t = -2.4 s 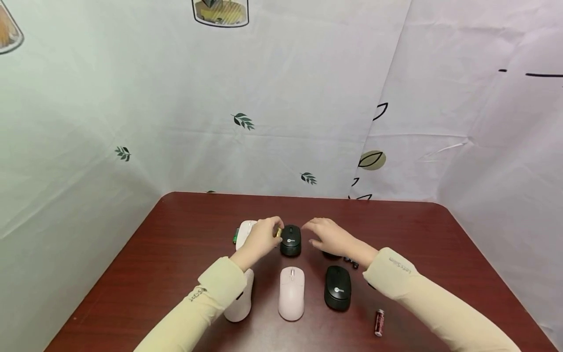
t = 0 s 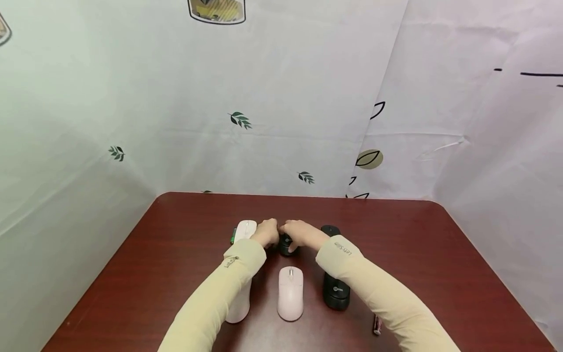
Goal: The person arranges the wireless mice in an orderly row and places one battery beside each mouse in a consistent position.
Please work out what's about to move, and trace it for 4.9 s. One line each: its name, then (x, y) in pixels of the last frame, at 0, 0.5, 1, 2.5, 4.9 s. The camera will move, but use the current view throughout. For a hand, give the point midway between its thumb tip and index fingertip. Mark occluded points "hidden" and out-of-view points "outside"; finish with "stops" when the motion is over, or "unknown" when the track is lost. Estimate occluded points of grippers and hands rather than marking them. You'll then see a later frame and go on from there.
left hand: (272, 243) (274, 238) (274, 232) (365, 287) (380, 338)
right hand: (279, 246) (278, 244) (279, 243) (333, 223) (344, 232)

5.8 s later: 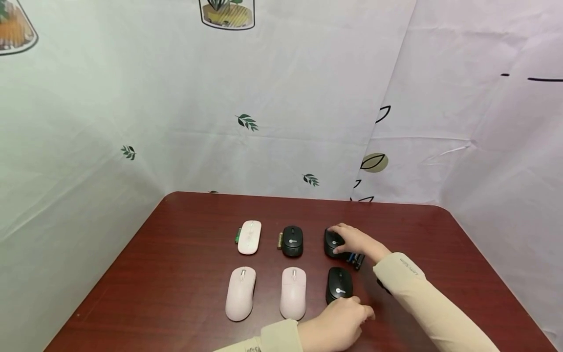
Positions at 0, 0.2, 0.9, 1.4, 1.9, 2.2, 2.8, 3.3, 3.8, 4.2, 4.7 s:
red battery: hidden hidden (338, 293) (319, 255) (322, 235) (321, 235) (323, 242) stops
left hand: (365, 330) (359, 334) (332, 295) (321, 254) (321, 238) (318, 236) (318, 238) (322, 243) (324, 243) (326, 233) (345, 246)
right hand: (328, 243) (329, 245) (327, 245) (327, 246) (328, 247) (326, 246) (327, 246) (327, 247) (334, 235) (361, 225) (395, 223)

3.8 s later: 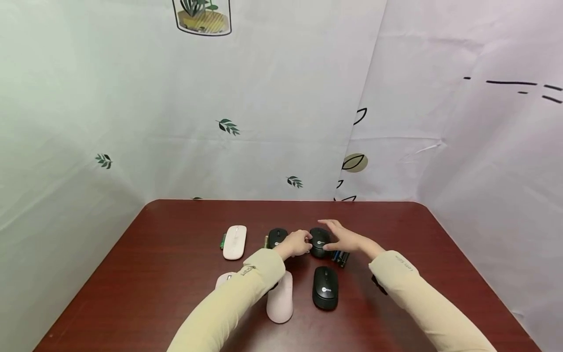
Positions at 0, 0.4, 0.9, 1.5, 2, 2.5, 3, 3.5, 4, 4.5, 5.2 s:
pair of blue batteries: (337, 256) (337, 256) (337, 256) (337, 256) (337, 256) (338, 256) (336, 254) (326, 248) (301, 248) (283, 258) (249, 266)
left hand: (309, 244) (310, 233) (329, 245) (335, 255) (335, 259) (334, 261) (335, 261) (325, 252) (301, 252) (282, 262) (246, 271)
right hand: (318, 236) (343, 225) (376, 221) (422, 233) (427, 228) (425, 229) (413, 231) (385, 227) (358, 229) (336, 235) (307, 247)

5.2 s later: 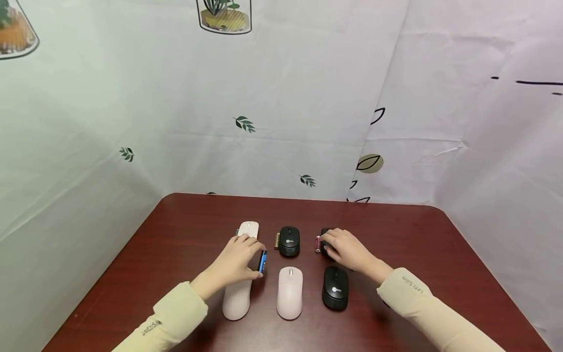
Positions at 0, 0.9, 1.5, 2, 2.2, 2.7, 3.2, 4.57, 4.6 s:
pair of blue batteries: (261, 261) (216, 278) (208, 292) (216, 294) (219, 293) (222, 293) stops
left hand: (258, 266) (212, 282) (204, 300) (210, 301) (212, 300) (216, 300) (220, 299) (225, 279) (225, 278)
right hand: (319, 246) (262, 272) (240, 287) (236, 302) (236, 302) (236, 301) (237, 302) (247, 288) (248, 287)

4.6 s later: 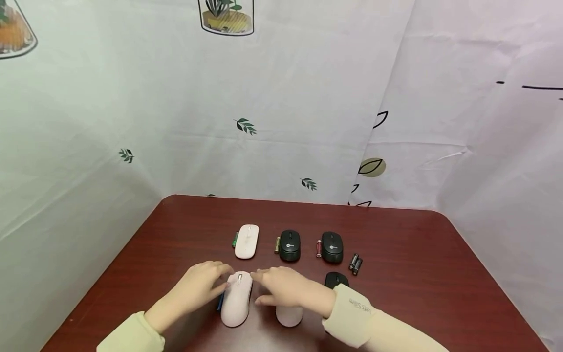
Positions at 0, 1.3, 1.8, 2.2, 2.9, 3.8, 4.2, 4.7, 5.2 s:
left hand: (224, 283) (289, 259) (332, 259) (348, 258) (334, 242) (358, 253) (356, 264) (359, 266) (360, 268)
right hand: (248, 292) (354, 247) (379, 240) (392, 234) (371, 238) (402, 233) (402, 233) (397, 232) (394, 237)

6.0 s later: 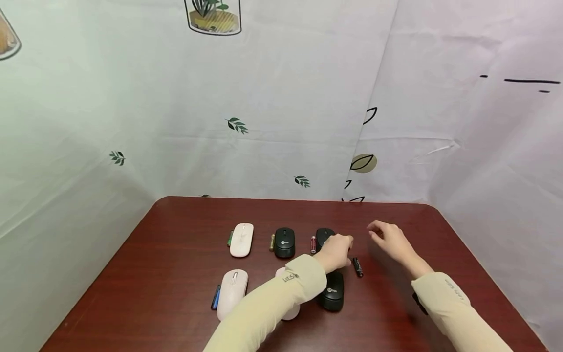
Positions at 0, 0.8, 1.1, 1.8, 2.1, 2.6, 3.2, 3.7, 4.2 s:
black battery: (350, 245) (330, 242) (322, 251) (288, 255) (278, 264) (269, 277) (268, 288) stops
left hand: (348, 259) (332, 245) (323, 255) (291, 260) (276, 269) (268, 283) stops
right hand: (368, 234) (346, 236) (336, 240) (311, 260) (294, 285) (282, 297) stops

